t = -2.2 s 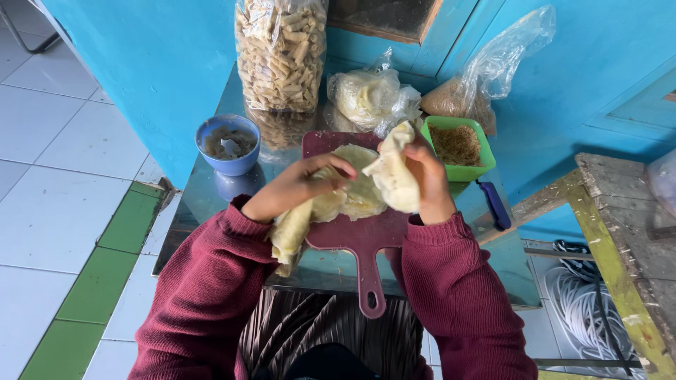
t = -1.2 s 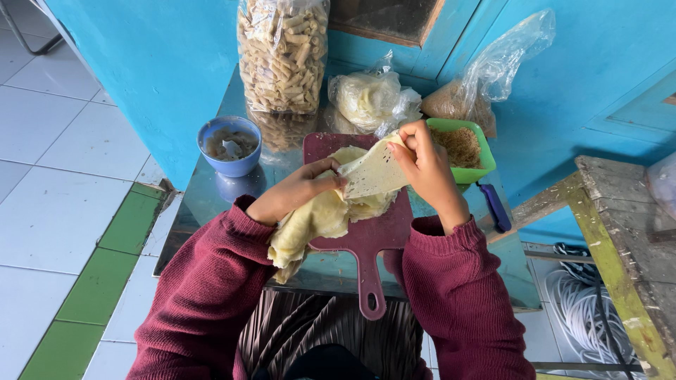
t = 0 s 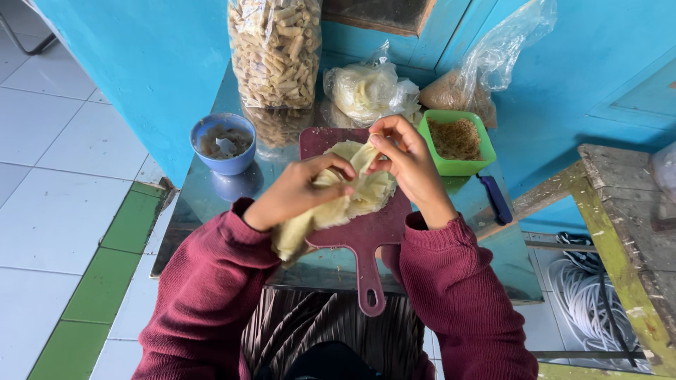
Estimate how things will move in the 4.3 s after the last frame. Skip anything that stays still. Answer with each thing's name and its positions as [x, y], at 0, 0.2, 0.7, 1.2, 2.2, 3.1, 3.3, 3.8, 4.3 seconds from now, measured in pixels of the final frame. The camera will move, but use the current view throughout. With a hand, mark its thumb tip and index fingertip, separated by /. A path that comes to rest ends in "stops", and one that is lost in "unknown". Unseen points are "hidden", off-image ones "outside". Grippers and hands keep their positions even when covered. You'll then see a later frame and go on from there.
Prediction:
stack of pale yellow pastry wrappers: [308, 217] [323, 218] [312, 212] [310, 214] [310, 219] [317, 212] [319, 212] [306, 221] [297, 209]
thin round pastry wrapper: [365, 169] [359, 160] [359, 175] [362, 176] [361, 181] [376, 185] [377, 188] [380, 193] [369, 179]
left hand: [346, 193]/[349, 175] [356, 183]/[341, 156] [329, 160]/[334, 163] [330, 166]/[336, 164] [336, 177]/[340, 168] [352, 182]/[343, 160] [347, 177]/[344, 165] [336, 184]/[343, 176] [331, 163]/[334, 157]
right hand: [376, 140]/[374, 133] [378, 140]/[362, 133] [364, 164]/[370, 152] [376, 150]/[371, 147] [366, 150]/[365, 150] [376, 145]/[377, 145] [377, 147]/[378, 147] [390, 174]/[380, 165] [397, 151]/[391, 156]

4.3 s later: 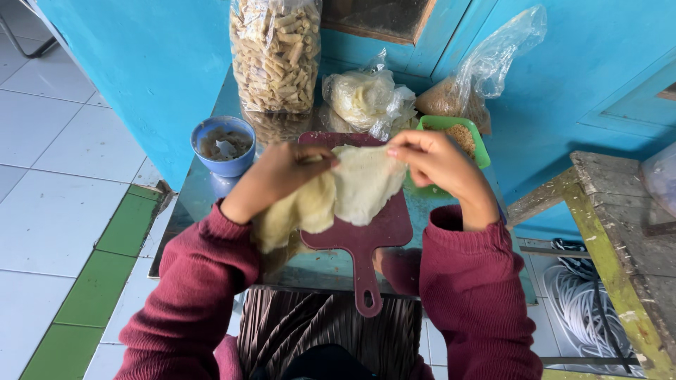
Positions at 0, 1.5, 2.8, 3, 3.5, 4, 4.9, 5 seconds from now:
stack of pale yellow pastry wrappers: [296, 210] [293, 189] [367, 185] [356, 164] [342, 158] [314, 130] [316, 211] [303, 243]
thin round pastry wrapper: [367, 182] [353, 177] hidden hidden hidden [351, 183] stops
thin round pastry wrapper: hidden hidden hidden hidden [363, 157] [389, 144] [401, 132] [396, 127]
left hand: [330, 165]/[333, 159] [310, 140]/[321, 140] [344, 148]/[360, 153] [331, 142]/[350, 140] [339, 155]/[347, 136] [304, 126]/[305, 111] [327, 162]/[340, 175] [337, 197]/[357, 180]
right hand: [394, 155]/[388, 159] [360, 182]/[357, 170] [361, 159]/[350, 134] [366, 137]/[364, 123] [374, 154]/[376, 152] [424, 126]/[430, 123] [426, 84]/[421, 95] [421, 80]/[414, 89]

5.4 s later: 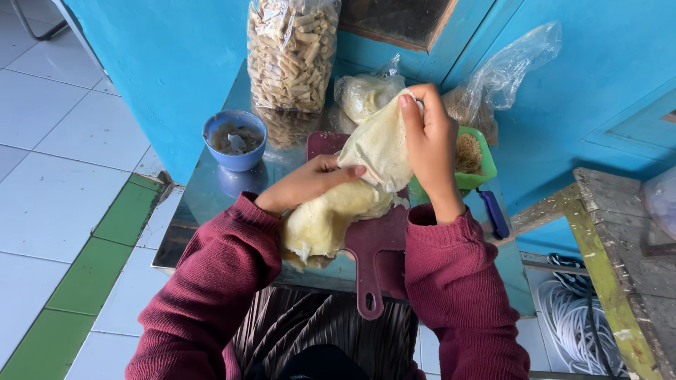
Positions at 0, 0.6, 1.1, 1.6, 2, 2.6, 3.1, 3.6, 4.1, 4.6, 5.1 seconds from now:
stack of pale yellow pastry wrappers: [321, 220] [304, 215] [306, 219] [307, 219] [306, 214] [348, 183] [354, 161] [352, 162] [300, 143] [308, 147] [311, 150]
thin round pastry wrapper: [381, 146] [368, 160] [355, 176] [355, 176] [357, 177] hidden hidden hidden [358, 182] hidden hidden
thin round pastry wrapper: hidden hidden hidden hidden hidden hidden hidden hidden [394, 145] [363, 178] [361, 179]
left hand: [360, 172]/[367, 183] [335, 167]/[340, 172] [345, 182]/[342, 176] [335, 177]/[327, 178] [336, 168]/[324, 173] [338, 146]/[345, 138] [344, 161]/[352, 143] [339, 155]/[351, 149] [277, 118]/[304, 118] [290, 125]/[306, 111] [294, 127]/[313, 117]
right hand: [404, 97]/[404, 100] [387, 121]/[391, 119] [368, 155]/[368, 146] [374, 163]/[376, 152] [374, 158]/[381, 145] [366, 169]/[362, 143] [367, 152]/[358, 132] [365, 147]/[350, 153] [424, 123]/[401, 119] [354, 198]/[345, 173] [342, 199]/[339, 175]

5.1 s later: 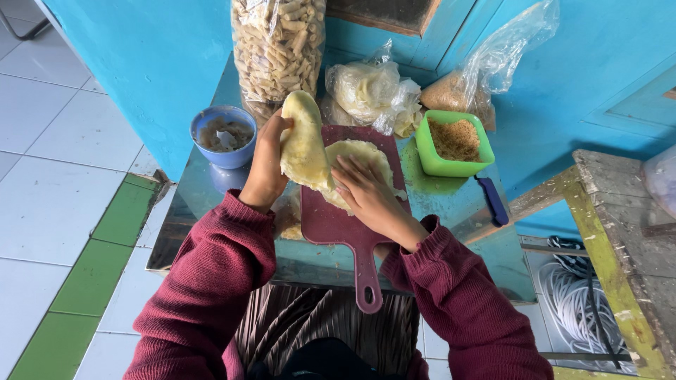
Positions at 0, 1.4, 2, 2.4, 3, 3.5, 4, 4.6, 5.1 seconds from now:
stack of pale yellow pastry wrappers: [303, 144] [344, 159] [337, 170] [336, 168] [335, 181] [335, 177] [331, 180] [338, 187] [337, 190]
left hand: [285, 120]/[304, 109] [342, 167]/[343, 133] [337, 145]/[342, 135] [338, 147]/[342, 133] [333, 144]/[342, 133] [333, 142]/[342, 132] [329, 145]/[344, 143] [341, 158]/[346, 146] [346, 180]/[342, 154]
right hand: [338, 192]/[334, 168] [372, 155]/[371, 149] [357, 171]/[368, 155] [361, 168]/[356, 161] [383, 170]/[379, 165] [372, 169]/[368, 166] [382, 179]/[385, 170] [387, 171]/[398, 161] [376, 175]/[381, 155]

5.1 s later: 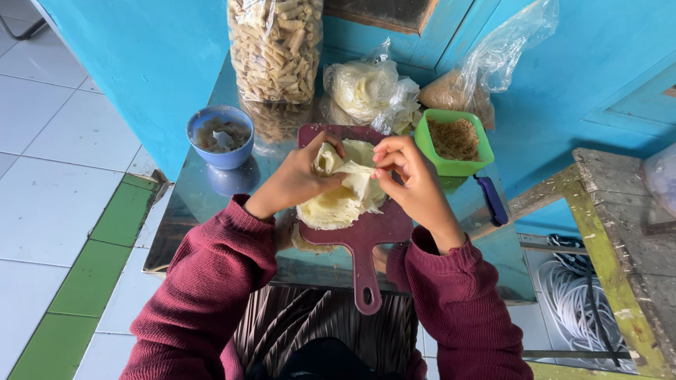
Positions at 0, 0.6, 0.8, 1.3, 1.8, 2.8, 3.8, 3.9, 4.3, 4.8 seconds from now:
stack of pale yellow pastry wrappers: [335, 190] [328, 189] [326, 188] [320, 183] [325, 199] [333, 189] [319, 137] [293, 132] [274, 126] [281, 130]
thin round pastry wrapper: hidden hidden hidden hidden hidden [363, 186] [424, 118] [441, 119] [403, 139] [350, 168]
left hand: [344, 180]/[340, 154] [341, 173]/[340, 151] [342, 174]/[343, 152] [325, 160]/[335, 143] [339, 174]/[354, 160] [346, 169]/[346, 150] [303, 132]/[291, 95] [283, 124]/[273, 95] [274, 116]/[258, 91] [281, 118]/[270, 94]
right hand: [374, 175]/[379, 155] [367, 176]/[362, 170] [358, 180]/[357, 171] [366, 180]/[371, 175] [371, 182]/[377, 178] [363, 177]/[359, 165] [471, 124]/[455, 110] [480, 124]/[465, 109] [424, 145]/[421, 118] [354, 188]/[344, 171]

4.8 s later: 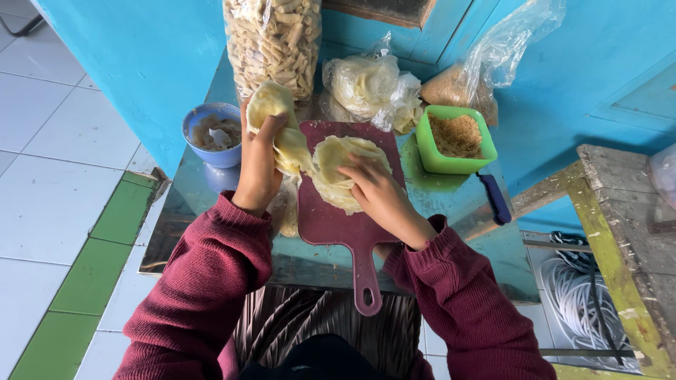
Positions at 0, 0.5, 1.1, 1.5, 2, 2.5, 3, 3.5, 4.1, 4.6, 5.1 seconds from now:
stack of pale yellow pastry wrappers: [279, 128] [282, 129] [309, 138] [319, 134] [333, 139] [345, 165] [333, 166] [282, 142] [289, 144] stops
thin round pastry wrapper: hidden hidden hidden hidden hidden [366, 169] [395, 148] [411, 148] [349, 167] stops
left hand: [279, 115]/[268, 91] [285, 118]/[273, 92] [308, 129]/[301, 99] [313, 135]/[308, 94] [324, 148]/[324, 106] [334, 154]/[336, 120] [311, 140]/[329, 118] [255, 105]/[275, 102] [264, 107]/[282, 97] [270, 110]/[285, 100] [268, 110]/[286, 101]
right hand: [354, 186]/[343, 169] [352, 187]/[359, 185] [377, 187]/[375, 179] [380, 181]/[382, 176] [350, 171]/[356, 163] [377, 150]/[364, 150] [425, 121]/[422, 121] [429, 123]/[421, 118] [335, 181]/[336, 168] [378, 184]/[375, 178] [372, 185]/[373, 180]

